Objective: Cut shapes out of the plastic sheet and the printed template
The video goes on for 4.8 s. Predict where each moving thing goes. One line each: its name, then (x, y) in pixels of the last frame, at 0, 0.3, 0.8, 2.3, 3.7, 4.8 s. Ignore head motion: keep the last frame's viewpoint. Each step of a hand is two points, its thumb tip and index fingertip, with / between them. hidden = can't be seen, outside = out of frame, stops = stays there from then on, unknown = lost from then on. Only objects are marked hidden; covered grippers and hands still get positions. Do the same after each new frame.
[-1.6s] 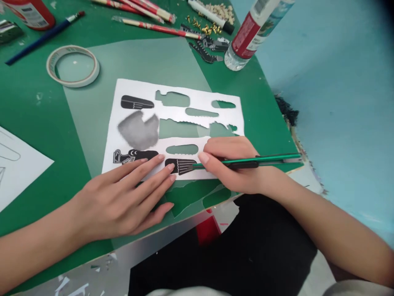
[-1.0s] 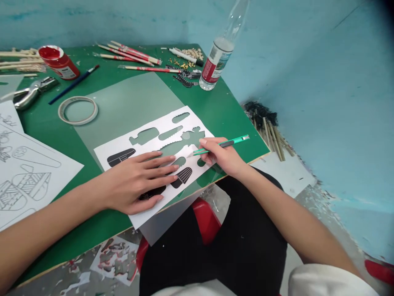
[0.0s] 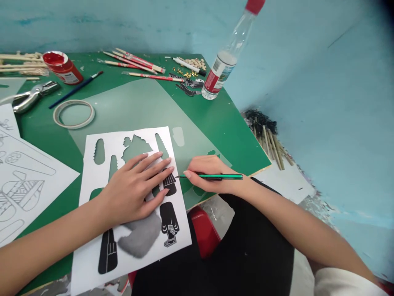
white printed paper template with cut-outs: (130, 206) (131, 196) (133, 185) stops

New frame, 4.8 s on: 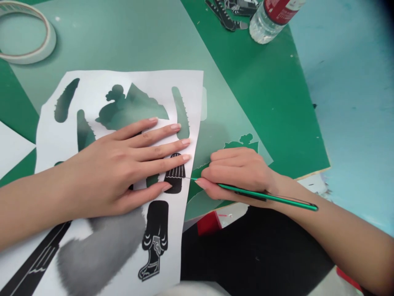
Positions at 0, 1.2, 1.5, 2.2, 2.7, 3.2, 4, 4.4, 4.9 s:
white printed paper template with cut-outs: (114, 185) (113, 186) (113, 184) (113, 185) (113, 185) (114, 185) (113, 185) (113, 183) (115, 166)
green craft knife: (254, 194) (255, 199) (255, 204) (255, 208) (253, 219) (253, 221) (255, 191) (249, 188) (251, 191)
left hand: (169, 185)/(200, 157) (170, 184)/(196, 159) (169, 184)/(195, 159) (170, 183)/(197, 158) (168, 185)/(195, 158) (170, 181)/(195, 158) (164, 181)/(199, 150) (181, 243)/(181, 185) (178, 224)/(184, 168)
right hand: (199, 178)/(216, 191) (199, 179)/(211, 192) (198, 178)/(214, 195) (199, 178)/(210, 195) (201, 181)/(212, 202) (201, 184)/(213, 204) (200, 178)/(217, 189) (200, 182)/(220, 189) (199, 178)/(221, 189)

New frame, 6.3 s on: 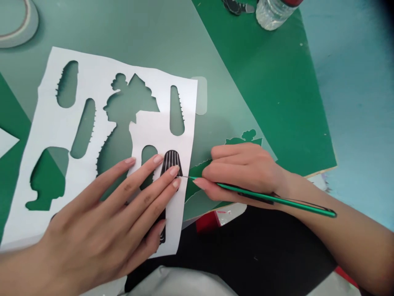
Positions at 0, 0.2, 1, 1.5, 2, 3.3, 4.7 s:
white printed paper template with cut-outs: (111, 155) (111, 155) (114, 156) (113, 154) (114, 155) (113, 160) (59, 212)
green craft knife: (261, 196) (260, 198) (262, 193) (255, 194) (253, 193) (269, 183) (202, 149)
left hand: (167, 218)/(181, 180) (167, 218)/(181, 180) (158, 222)/(178, 190) (155, 220)/(176, 188) (153, 222)/(176, 190) (152, 220)/(178, 190) (119, 187)/(126, 150)
right hand: (197, 177)/(217, 189) (196, 180)/(218, 189) (194, 181)/(223, 190) (195, 187)/(214, 188) (198, 190)/(211, 187) (204, 191)/(221, 190) (141, 131)/(178, 154)

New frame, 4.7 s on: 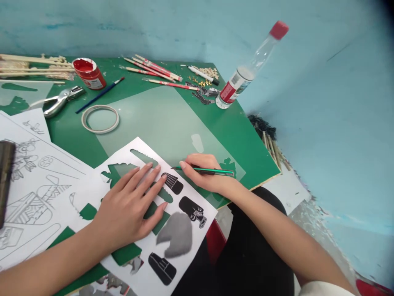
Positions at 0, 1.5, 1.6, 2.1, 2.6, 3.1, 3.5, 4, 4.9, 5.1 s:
white printed paper template with cut-outs: (137, 215) (131, 205) stops
green craft knife: (206, 170) (204, 176) (204, 177) (205, 177) (205, 178) (204, 179) (203, 180) stops
right hand: (179, 165)/(194, 175) (177, 176)/(184, 181) (177, 176)/(184, 181) (178, 176)/(185, 181) (178, 175)/(187, 180) (178, 174)/(187, 182) (176, 174)/(185, 181) (178, 174)/(188, 182) (179, 175)/(190, 184) (179, 175)/(191, 184)

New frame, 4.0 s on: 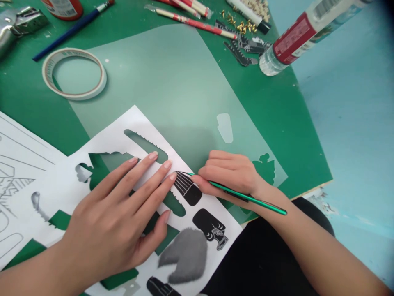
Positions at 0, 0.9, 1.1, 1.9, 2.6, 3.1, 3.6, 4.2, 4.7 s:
green craft knife: (236, 193) (237, 197) (238, 197) (239, 199) (241, 201) (243, 202) (244, 203) (243, 202) (239, 197)
right hand: (194, 177)/(207, 189) (196, 177)/(210, 191) (196, 177)/(212, 192) (197, 179)/(213, 194) (199, 178)/(217, 196) (200, 180)/(219, 198) (202, 181)/(221, 199) (201, 181)/(223, 198) (200, 179)/(220, 193)

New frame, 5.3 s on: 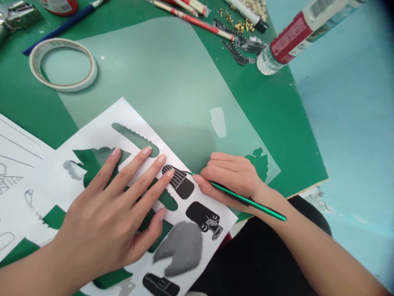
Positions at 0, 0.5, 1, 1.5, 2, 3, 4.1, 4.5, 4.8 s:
white printed paper template with cut-outs: (114, 217) (115, 217) (114, 217) (114, 217) (115, 217) (117, 210) (117, 209) (105, 222) (117, 216)
green craft knife: (237, 197) (238, 197) (240, 197) (241, 199) (242, 199) (249, 185) (253, 182) (277, 206) (253, 174)
left hand: (160, 204)/(173, 173) (159, 204)/(173, 173) (161, 205)/(174, 173) (162, 205)/(173, 174) (163, 204)/(173, 173) (164, 208)/(181, 176) (168, 212)/(181, 179) (167, 204)/(171, 164) (166, 197)/(161, 159)
right hand: (197, 177)/(218, 192) (199, 177)/(220, 194) (201, 181)/(219, 194) (202, 180)/(223, 195) (203, 181)/(223, 196) (200, 171)/(221, 188) (203, 168)/(225, 187) (218, 178)/(233, 202) (198, 148)/(210, 178)

